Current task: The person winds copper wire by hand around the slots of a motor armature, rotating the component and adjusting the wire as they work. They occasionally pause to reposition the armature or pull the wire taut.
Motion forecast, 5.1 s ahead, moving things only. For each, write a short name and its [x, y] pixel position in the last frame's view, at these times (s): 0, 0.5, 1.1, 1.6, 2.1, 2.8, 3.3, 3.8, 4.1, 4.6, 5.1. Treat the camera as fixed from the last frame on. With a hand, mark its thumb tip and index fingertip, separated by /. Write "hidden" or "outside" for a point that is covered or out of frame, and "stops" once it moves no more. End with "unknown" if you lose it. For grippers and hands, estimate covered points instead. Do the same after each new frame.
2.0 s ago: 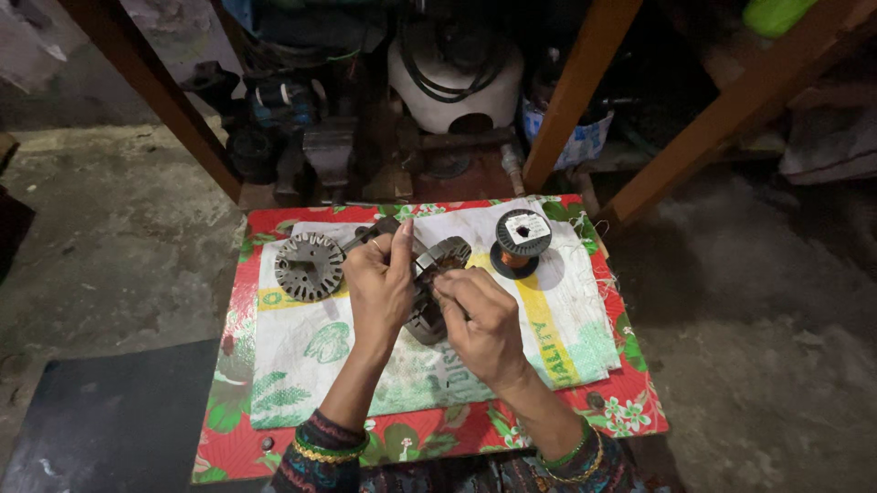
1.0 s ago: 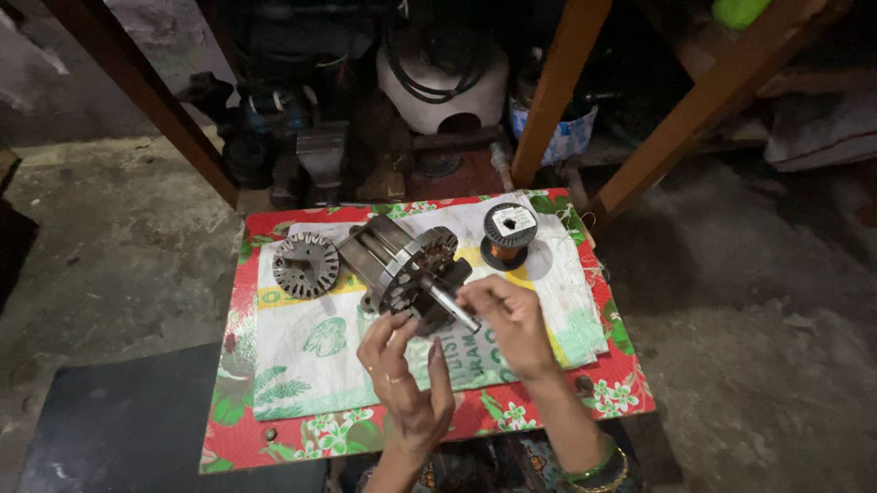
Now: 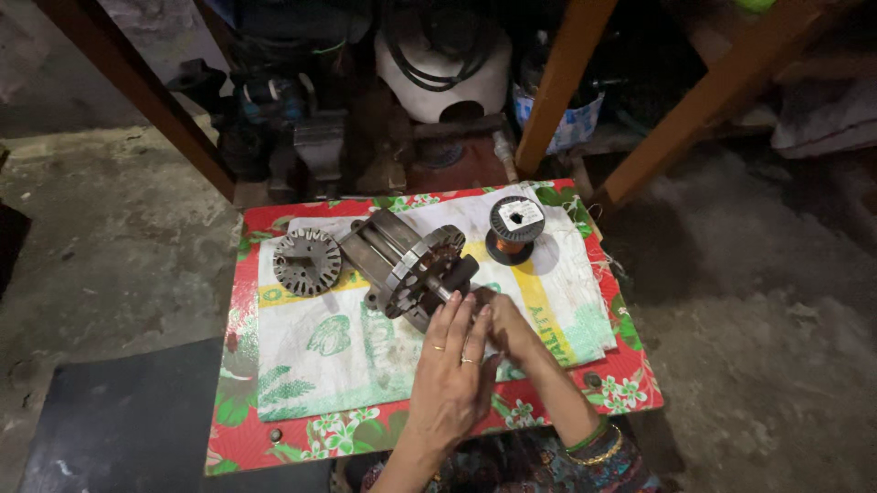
thin copper wire strand: [473, 294] [500, 308] [552, 310] [526, 313] [430, 276] [422, 253] [435, 259] [459, 280] [477, 332] [448, 290] [421, 257]
left hand: [494, 358]/[485, 308] [488, 351]/[482, 305] [484, 325]/[469, 287] [486, 320]/[485, 310] [415, 275]/[419, 277] [402, 204]/[401, 209] [403, 217]/[402, 222] [416, 236]/[417, 232] [381, 219]/[378, 205] [434, 308]/[441, 303] [418, 225]/[417, 233]
right hand: [470, 307]/[466, 301] [509, 309]/[521, 316] [570, 314]/[568, 311] [536, 315]/[544, 311] [447, 284]/[440, 271] [441, 279]/[434, 266] [463, 267]/[453, 264] [486, 295]/[471, 287] [514, 339]/[495, 341] [472, 307]/[460, 282] [437, 282]/[434, 267]

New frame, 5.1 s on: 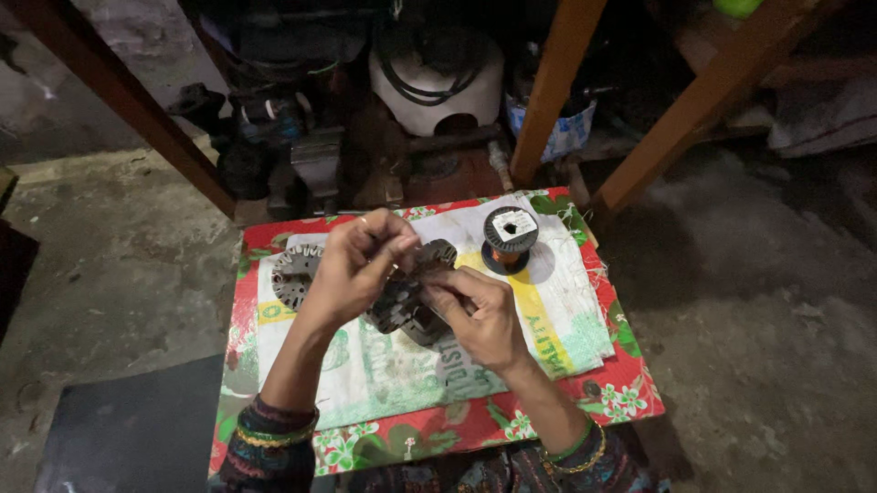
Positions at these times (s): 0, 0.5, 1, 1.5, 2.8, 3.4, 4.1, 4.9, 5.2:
thin copper wire strand: [417, 270] [414, 282] [411, 266] [429, 272] [439, 300] [416, 273] [423, 270] [447, 291] [459, 355]
left hand: [412, 238]/[412, 247] [381, 250]/[389, 255] [391, 227]/[396, 237] [400, 241]/[401, 247] [427, 328]/[427, 324] [401, 238]/[399, 245] [400, 241]/[399, 244] [408, 255]/[405, 251] [376, 241]/[370, 228]
right hand: [434, 293]/[431, 279] [434, 298]/[436, 266] [428, 289]/[426, 284] [446, 282]/[440, 284] [450, 298]/[446, 287] [430, 294]/[426, 283] [444, 286]/[437, 277] [471, 307]/[459, 299] [489, 368]/[474, 363]

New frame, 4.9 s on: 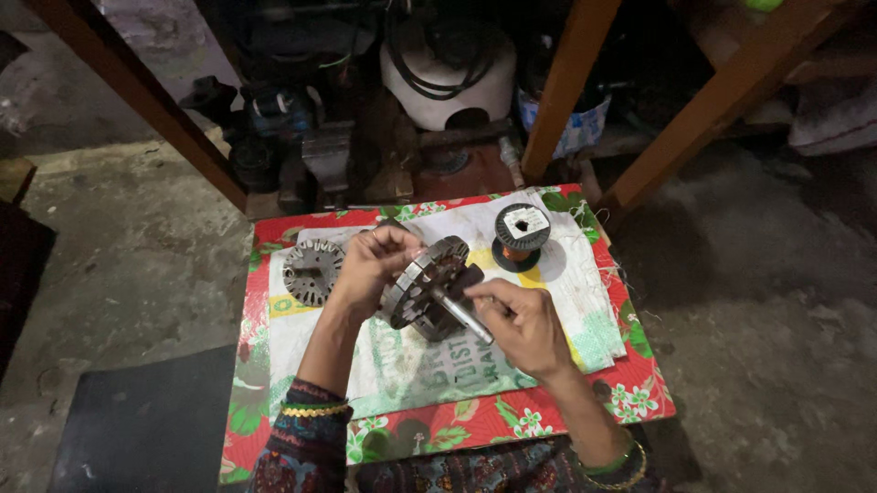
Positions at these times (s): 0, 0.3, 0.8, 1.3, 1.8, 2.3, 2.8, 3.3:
thin copper wire strand: [456, 288] [468, 352] [448, 303] [431, 275] [425, 266] [427, 266] [432, 262] [446, 270]
left hand: [417, 250]/[415, 247] [386, 236]/[380, 223] [426, 308]/[429, 307] [429, 259]/[427, 264] [412, 238]/[412, 244] [419, 231]/[417, 237] [408, 234]/[411, 241] [420, 243]/[420, 247]
right hand: [480, 304]/[468, 295] [497, 366]/[482, 360] [459, 300]/[465, 297] [435, 292]/[427, 276] [436, 293]/[432, 277] [437, 294]/[431, 276] [454, 279]/[446, 273] [473, 289]/[459, 279]

